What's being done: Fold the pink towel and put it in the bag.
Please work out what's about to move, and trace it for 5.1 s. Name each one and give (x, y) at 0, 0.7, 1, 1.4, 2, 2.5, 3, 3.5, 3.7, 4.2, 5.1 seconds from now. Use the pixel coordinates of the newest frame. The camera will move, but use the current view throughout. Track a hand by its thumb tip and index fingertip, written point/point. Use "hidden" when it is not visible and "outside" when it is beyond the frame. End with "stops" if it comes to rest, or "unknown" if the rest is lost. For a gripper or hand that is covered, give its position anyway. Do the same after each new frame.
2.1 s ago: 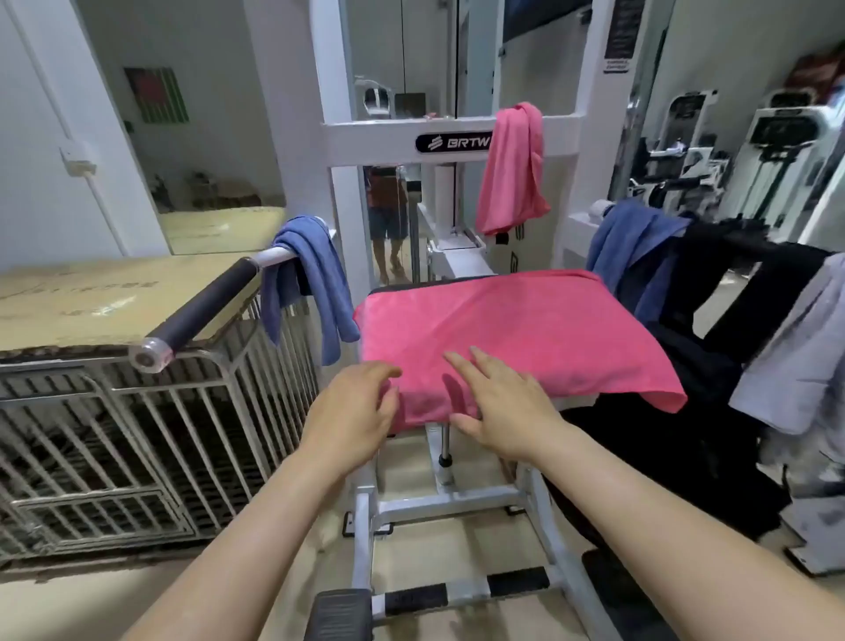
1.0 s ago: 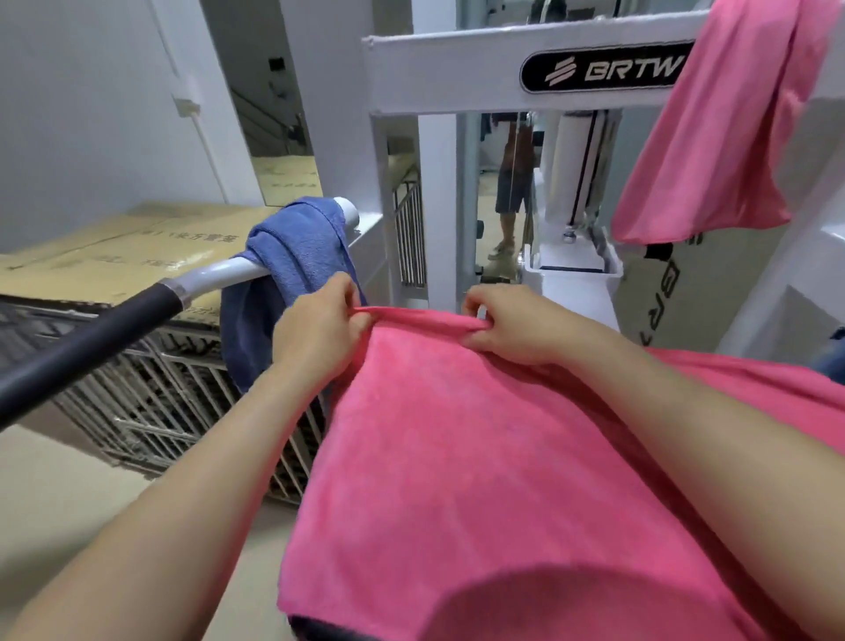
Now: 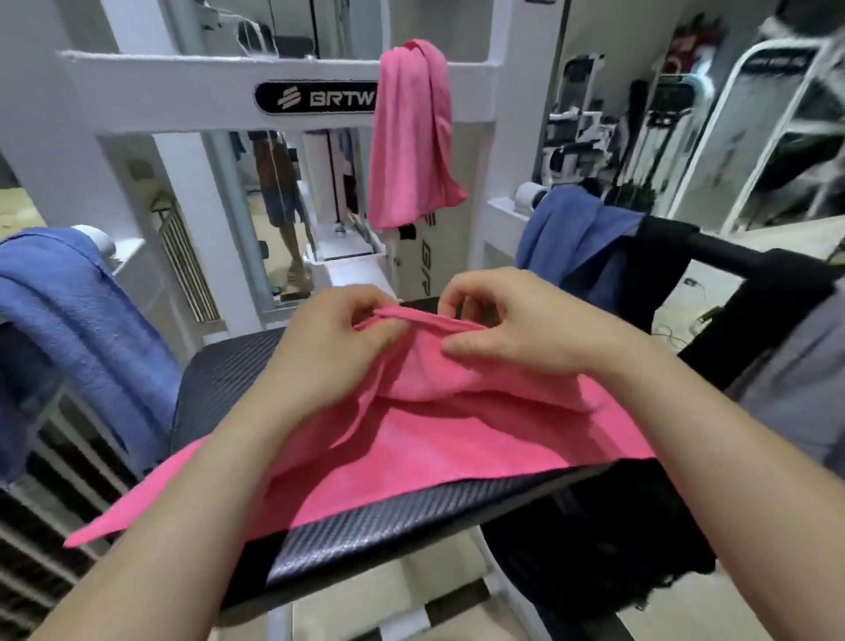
pink towel: (422, 416) (620, 456) (705, 442) outside outside (481, 514) (413, 427) (397, 404) (397, 404) (397, 374) (380, 395)
left hand: (405, 318)/(411, 324) (655, 389)/(669, 312) (713, 361)/(678, 362) outside/(774, 460) outside (251, 554)/(195, 570) (244, 333)/(235, 361) (208, 304)/(214, 301) (355, 398)/(354, 395) (330, 529)/(357, 476) (289, 567)/(291, 557)
right hand: (436, 342)/(443, 336) (598, 359)/(555, 316) (692, 350)/(592, 321) (766, 497)/(692, 417) (638, 450)/(601, 502) (543, 320)/(528, 340) (436, 259)/(442, 275) (418, 252)/(414, 242) (392, 340)/(375, 334) (429, 492)/(430, 458) (516, 493)/(489, 417)

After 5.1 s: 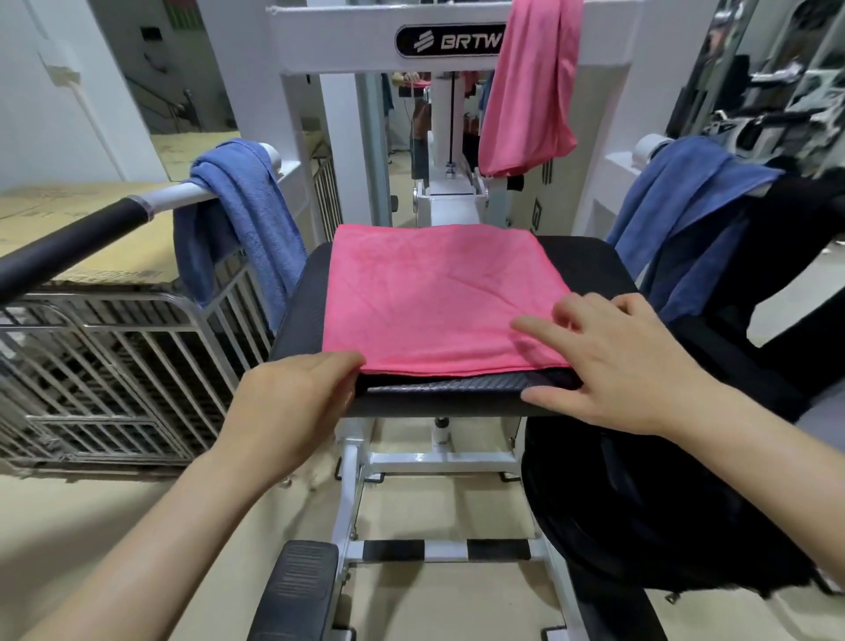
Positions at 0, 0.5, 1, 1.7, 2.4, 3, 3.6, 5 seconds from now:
pink towel: (442, 299) (421, 317) (421, 345) (400, 333) (412, 336) (392, 289) (396, 296) (382, 329)
left hand: (345, 374)/(349, 376) (301, 419)/(329, 404) (298, 331)/(298, 352) (285, 286)/(303, 284) (306, 310)/(292, 301) (331, 377)/(354, 343) (328, 379)/(362, 366) (339, 289)/(357, 262)
right hand: (529, 388)/(527, 329) (523, 391)/(491, 370) (514, 281)/(511, 283) (455, 243)/(466, 249) (484, 259)/(485, 253) (396, 370)/(363, 329) (468, 357)/(433, 341) (391, 258)/(406, 269)

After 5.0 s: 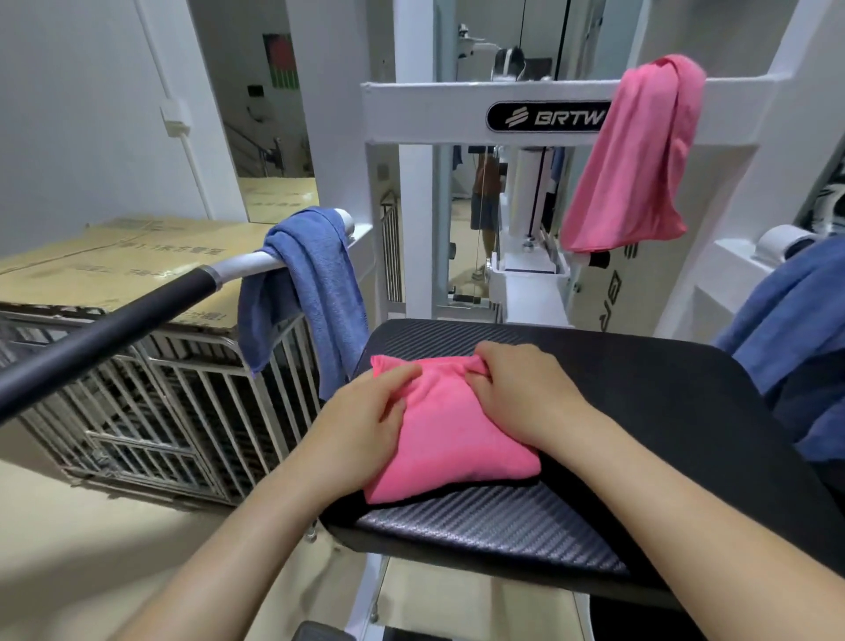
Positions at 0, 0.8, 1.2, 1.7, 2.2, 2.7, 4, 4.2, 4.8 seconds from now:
pink towel: (442, 430) (457, 424) (498, 525) outside outside outside hidden hidden outside
left hand: (403, 392)/(427, 359) (420, 386)/(431, 353) (523, 406)/(499, 433) outside outside outside outside unknown
right hand: (466, 359)/(483, 374) (486, 387)/(490, 370) (535, 444)/(547, 410) outside outside outside unknown

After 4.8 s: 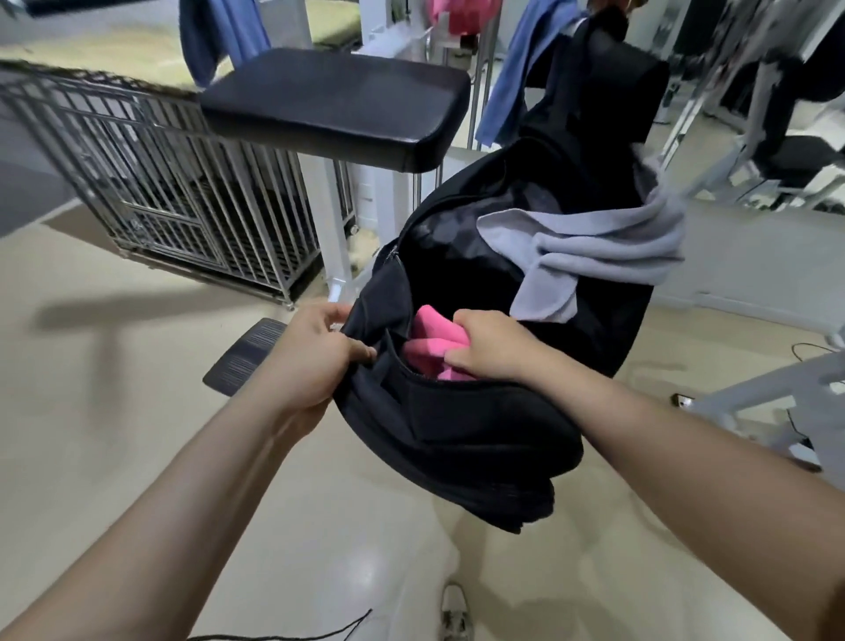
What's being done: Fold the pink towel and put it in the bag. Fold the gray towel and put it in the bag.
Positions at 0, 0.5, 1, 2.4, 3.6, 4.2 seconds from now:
pink towel: (438, 344) (452, 348) (466, 350) hidden hidden hidden
black backpack: (495, 337) (495, 346) (504, 326) (456, 221) stops
gray towel: (594, 248) (594, 248) (594, 248) (513, 253) (312, 114) (339, 127)
left hand: (368, 362)/(391, 332) (384, 368)/(401, 334) (390, 377)/(396, 355) (496, 245)/(502, 239) outside/(189, 9) (182, 42)/(208, 40)
right hand: (445, 350)/(467, 342) (458, 401)/(432, 363) (472, 316)/(456, 308) (526, 206)/(523, 187) (376, 82)/(379, 90) (421, 44)/(427, 57)

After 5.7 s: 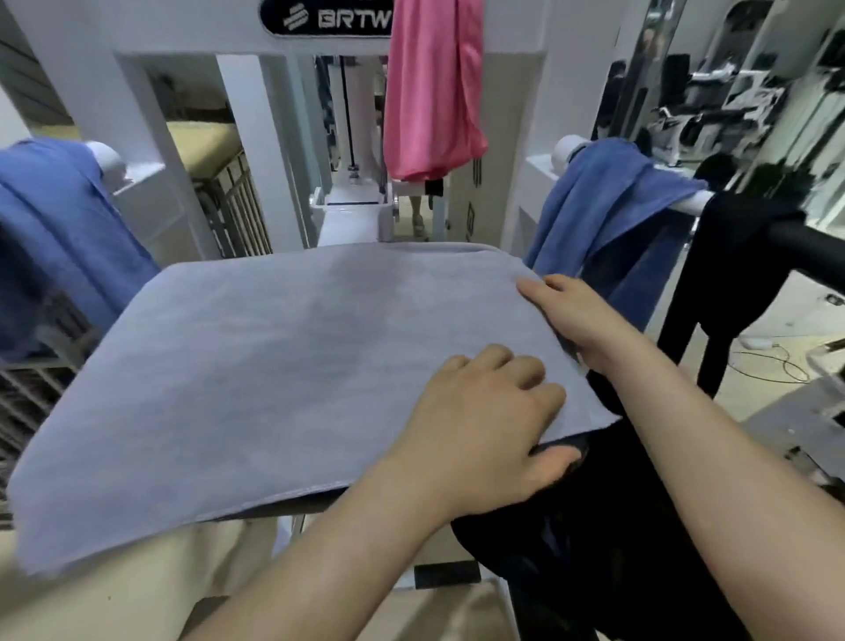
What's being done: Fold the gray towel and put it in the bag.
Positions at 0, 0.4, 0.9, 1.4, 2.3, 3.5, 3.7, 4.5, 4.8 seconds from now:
gray towel: (310, 370) (359, 376) (393, 384) (349, 382) (225, 403) (427, 404) (392, 411) (334, 419) (335, 423)
left hand: (571, 443)/(539, 405) (578, 446)/(595, 440) (632, 452)/(622, 466) (397, 306)/(420, 327) (331, 542)/(358, 465) (340, 293)/(317, 260) (211, 283)/(215, 257) (217, 309)/(204, 314) (235, 308)/(208, 348)
right hand: (518, 279)/(518, 289) (532, 282)/(531, 300) (561, 286)/(555, 283) (475, 179)/(455, 135) (340, 267)/(345, 262) (314, 290)/(335, 294) (277, 272)/(280, 279) (209, 305)/(207, 306) (223, 294)/(226, 304)

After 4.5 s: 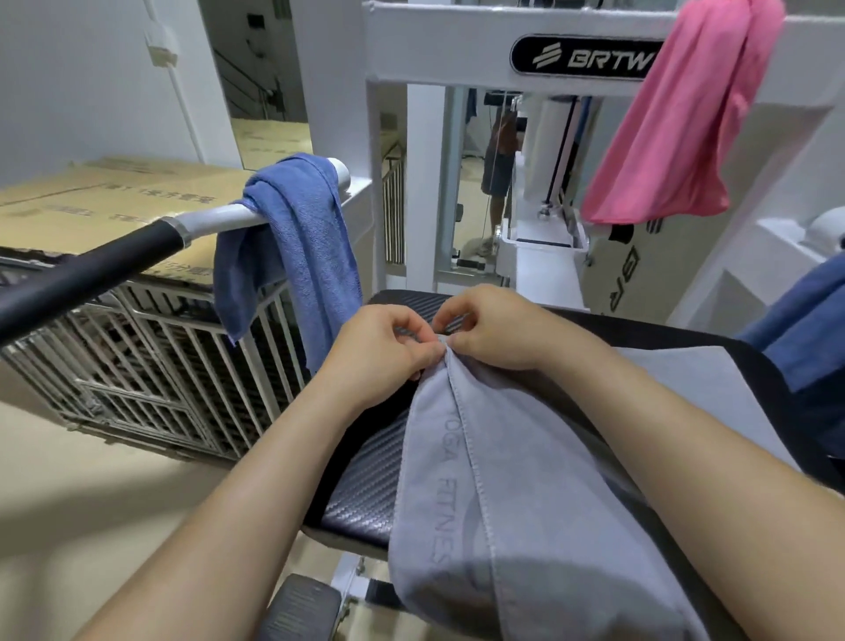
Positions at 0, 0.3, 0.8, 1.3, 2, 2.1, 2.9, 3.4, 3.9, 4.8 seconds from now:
gray towel: (554, 496) (564, 504) (574, 500) (662, 549) outside outside (614, 420) (525, 50) (499, 360) (499, 453)
left hand: (443, 346)/(432, 349) (481, 357)/(441, 389) (488, 514)/(464, 564) outside/(432, 638) outside outside (472, 329)/(468, 352) outside (324, 433)/(359, 416) (296, 539)/(338, 561)
right hand: (434, 339)/(429, 338) (447, 330)/(449, 340) (502, 228)/(499, 239) (692, 100)/(649, 89) unknown

